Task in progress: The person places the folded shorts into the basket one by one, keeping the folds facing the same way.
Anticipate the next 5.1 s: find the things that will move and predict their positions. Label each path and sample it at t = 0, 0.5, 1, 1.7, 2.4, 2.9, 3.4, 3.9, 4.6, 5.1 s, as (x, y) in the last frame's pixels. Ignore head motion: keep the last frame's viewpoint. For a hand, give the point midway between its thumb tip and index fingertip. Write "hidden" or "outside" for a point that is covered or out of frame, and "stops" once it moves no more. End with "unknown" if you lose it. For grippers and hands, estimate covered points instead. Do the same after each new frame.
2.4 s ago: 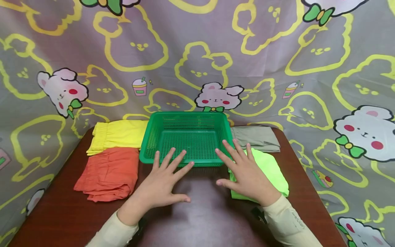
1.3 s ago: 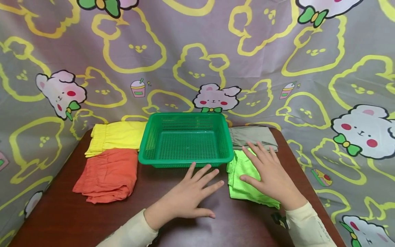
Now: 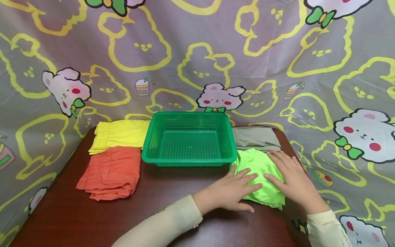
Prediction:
folded neon green shorts: (259, 176) (259, 176) (259, 176) (259, 176) (257, 179) (257, 181) (256, 182) (254, 187) (250, 191) (247, 194)
left hand: (259, 199) (259, 194) (259, 191) (258, 193) (260, 194) (255, 192) (255, 196) (253, 201) (249, 207) (245, 209)
right hand: (266, 165) (266, 166) (266, 168) (266, 177) (264, 181) (264, 183) (263, 185) (260, 189) (257, 193) (253, 196)

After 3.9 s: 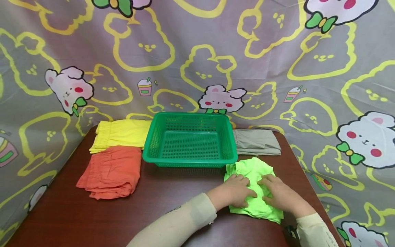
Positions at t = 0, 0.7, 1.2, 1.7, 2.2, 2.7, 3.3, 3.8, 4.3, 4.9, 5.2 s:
folded neon green shorts: (254, 188) (250, 192) (247, 195) (241, 197) (236, 199) (230, 199) (224, 201) (219, 201) (214, 202) (208, 202) (205, 201)
left hand: (253, 204) (249, 209) (244, 211) (239, 214) (234, 216) (228, 217) (221, 218) (216, 219) (210, 219) (203, 218) (200, 218)
right hand: (260, 192) (257, 195) (253, 198) (248, 201) (245, 203) (240, 204) (233, 204) (229, 205) (224, 205) (218, 206) (216, 205)

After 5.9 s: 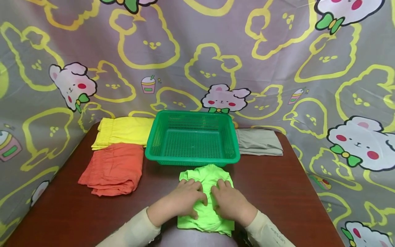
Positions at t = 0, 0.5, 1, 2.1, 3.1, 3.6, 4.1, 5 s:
left hand: (201, 214) (198, 211) (197, 202) (184, 184) (183, 183) (186, 182) (184, 180) (183, 184)
right hand: (215, 202) (212, 199) (215, 193) (227, 192) (225, 190) (222, 185) (220, 184) (220, 177)

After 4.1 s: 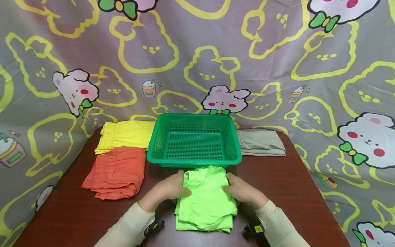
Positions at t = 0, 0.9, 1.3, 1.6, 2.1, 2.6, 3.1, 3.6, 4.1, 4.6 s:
folded neon green shorts: (206, 198) (203, 197) (204, 196) (204, 196) (204, 197) (205, 195) (205, 190) (205, 182) (204, 164) (202, 154)
left hand: (186, 181) (185, 186) (184, 182) (183, 179) (184, 181) (184, 179) (183, 176) (178, 161) (176, 146) (174, 138)
right hand: (223, 185) (222, 178) (222, 177) (223, 175) (224, 175) (226, 172) (225, 170) (229, 163) (227, 149) (226, 139)

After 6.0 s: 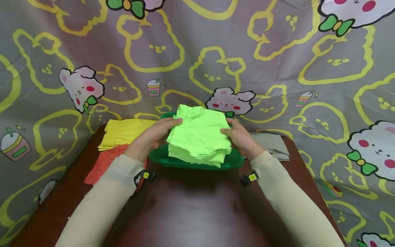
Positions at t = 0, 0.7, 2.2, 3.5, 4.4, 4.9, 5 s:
folded neon green shorts: (200, 134) (197, 130) (199, 138) (199, 141) stops
left hand: (180, 120) (179, 117) (180, 127) (180, 133) (179, 138) (179, 142) (176, 142)
right hand: (223, 123) (218, 119) (219, 129) (217, 134) (218, 137) stops

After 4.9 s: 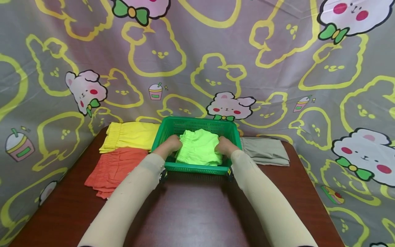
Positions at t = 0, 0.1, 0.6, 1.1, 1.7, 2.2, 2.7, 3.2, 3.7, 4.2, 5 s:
left hand: (179, 145) (177, 145) (178, 145) (177, 145) (177, 146) (179, 145) (182, 144) (181, 150) (166, 155) (144, 163) (123, 166)
right hand: (218, 143) (218, 142) (217, 143) (217, 143) (218, 145) (215, 146) (214, 147) (214, 147) (216, 150) (213, 153) (192, 162)

